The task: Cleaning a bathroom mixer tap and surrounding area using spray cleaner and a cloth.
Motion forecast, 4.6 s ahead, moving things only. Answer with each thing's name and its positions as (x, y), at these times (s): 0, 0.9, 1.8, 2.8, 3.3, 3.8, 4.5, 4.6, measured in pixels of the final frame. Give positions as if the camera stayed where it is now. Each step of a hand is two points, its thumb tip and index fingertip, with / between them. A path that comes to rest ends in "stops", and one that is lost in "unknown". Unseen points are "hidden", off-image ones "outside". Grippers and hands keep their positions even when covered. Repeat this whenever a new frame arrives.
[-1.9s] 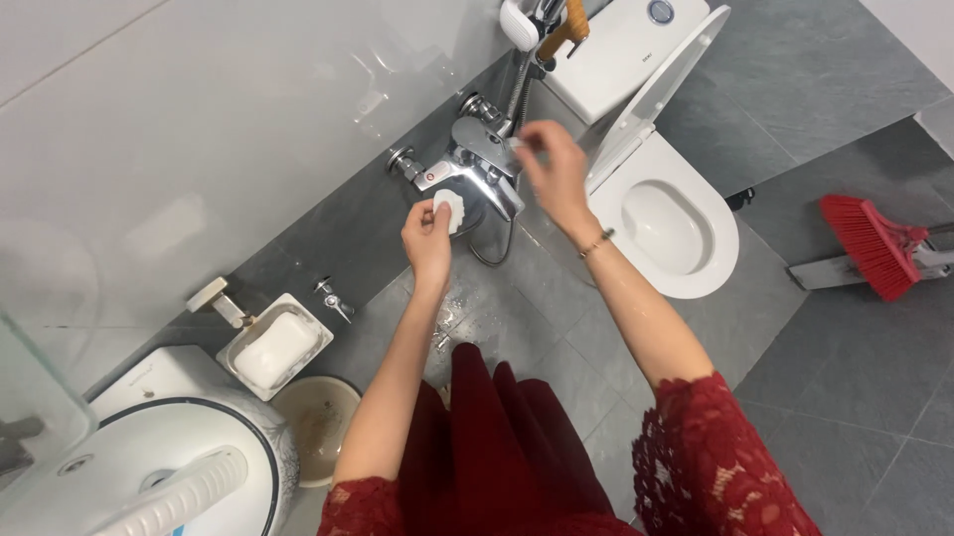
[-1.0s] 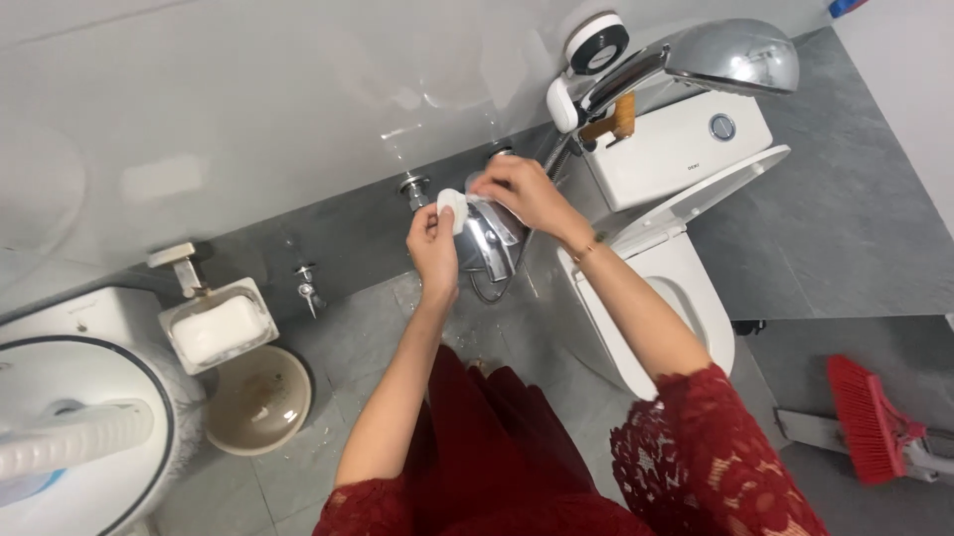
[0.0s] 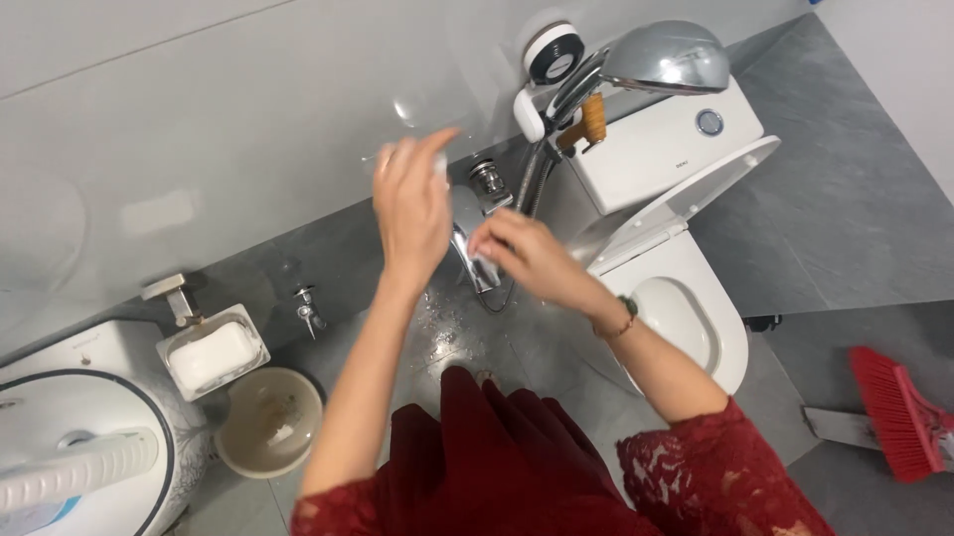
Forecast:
white cotton pad: (440, 164) hidden (447, 198) (452, 245) (457, 251) (461, 261) (457, 249) (458, 248)
white cotton pad: (481, 256) (544, 321) (457, 191) hidden hidden (491, 198) (484, 174) (484, 172)
chrome shower head: (666, 58) (723, 58) (744, 58) stops
left hand: (432, 173)/(450, 127) (620, 64)/(626, 60) (441, 212)/(443, 192) (466, 262)/(469, 241) (467, 283)/(469, 252) (488, 292)/(474, 260) (478, 281)/(465, 252) (476, 281)/(464, 252)
right hand: (479, 249)/(474, 254) (545, 312)/(534, 321) (457, 195)/(457, 194) (494, 261)/(496, 256) (487, 248)/(486, 243) (490, 200)/(485, 198) (483, 173)/(487, 175) (484, 176)/(488, 179)

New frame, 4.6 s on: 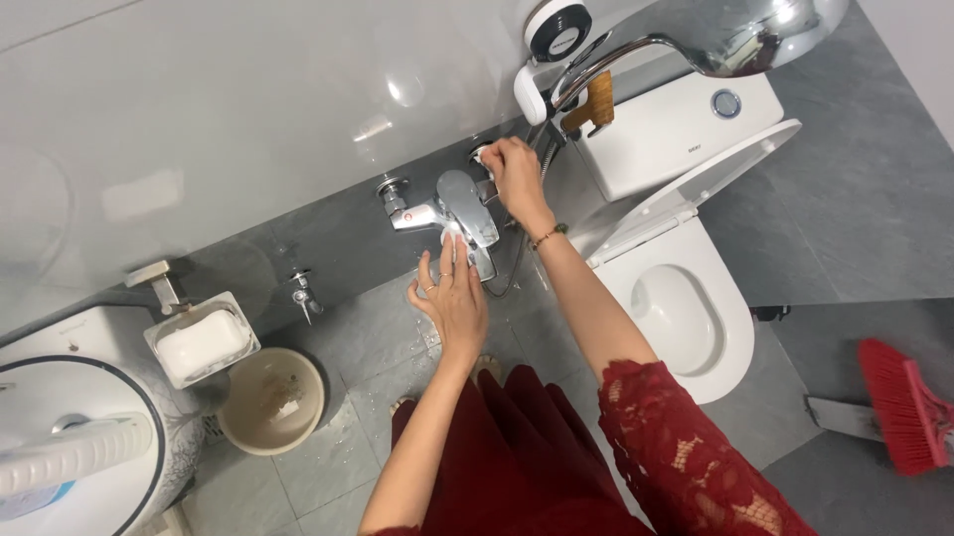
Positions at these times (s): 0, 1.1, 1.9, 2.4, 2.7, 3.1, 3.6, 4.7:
white cotton pad: (452, 237) (412, 211) (404, 210) (387, 206) (385, 220) (426, 233) (451, 243) hidden
white cotton pad: (481, 155) (483, 156) (481, 155) (504, 173) (498, 158) (511, 165) (506, 247) hidden
left hand: (471, 271)/(459, 241) (423, 240)/(419, 208) (416, 240)/(413, 208) (411, 236)/(390, 209) (386, 228)/(389, 223) (399, 232)/(425, 223) (423, 247)/(456, 238) (435, 251)/(486, 255)
right hand: (481, 159)/(486, 162) (480, 151)/(483, 155) (478, 156)/(486, 163) (499, 171)/(503, 169) (496, 154)/(500, 154) (514, 160)/(517, 162) (501, 245)/(499, 249) (487, 233)/(489, 238)

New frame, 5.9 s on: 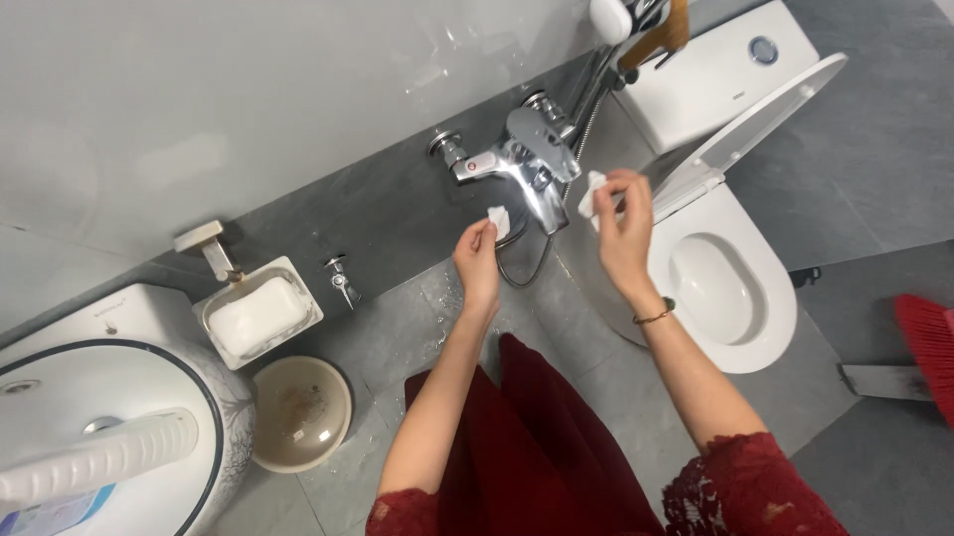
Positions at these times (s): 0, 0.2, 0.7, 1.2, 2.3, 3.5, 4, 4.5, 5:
white cotton pad: (498, 222) (493, 211) (521, 178) (539, 167) (530, 175) (479, 160) (512, 161) (506, 156) (503, 154)
white cotton pad: (592, 197) (583, 198) (572, 205) (567, 206) (577, 188) (579, 192) (575, 198) (580, 199) (578, 206)
left hand: (495, 225)/(492, 220) (491, 221)/(491, 215) (505, 172)/(508, 169) (525, 148)/(551, 161) (470, 154)/(545, 173) (473, 167)/(475, 182) (531, 194)/(510, 163) (521, 189)/(502, 149) (503, 171)/(500, 152)
right hand: (597, 188)/(601, 194) (588, 199)/(596, 203) (570, 210)/(580, 210) (563, 207)/(573, 210) (575, 199)/(586, 200) (574, 198)/(583, 198) (576, 202)/(584, 201) stops

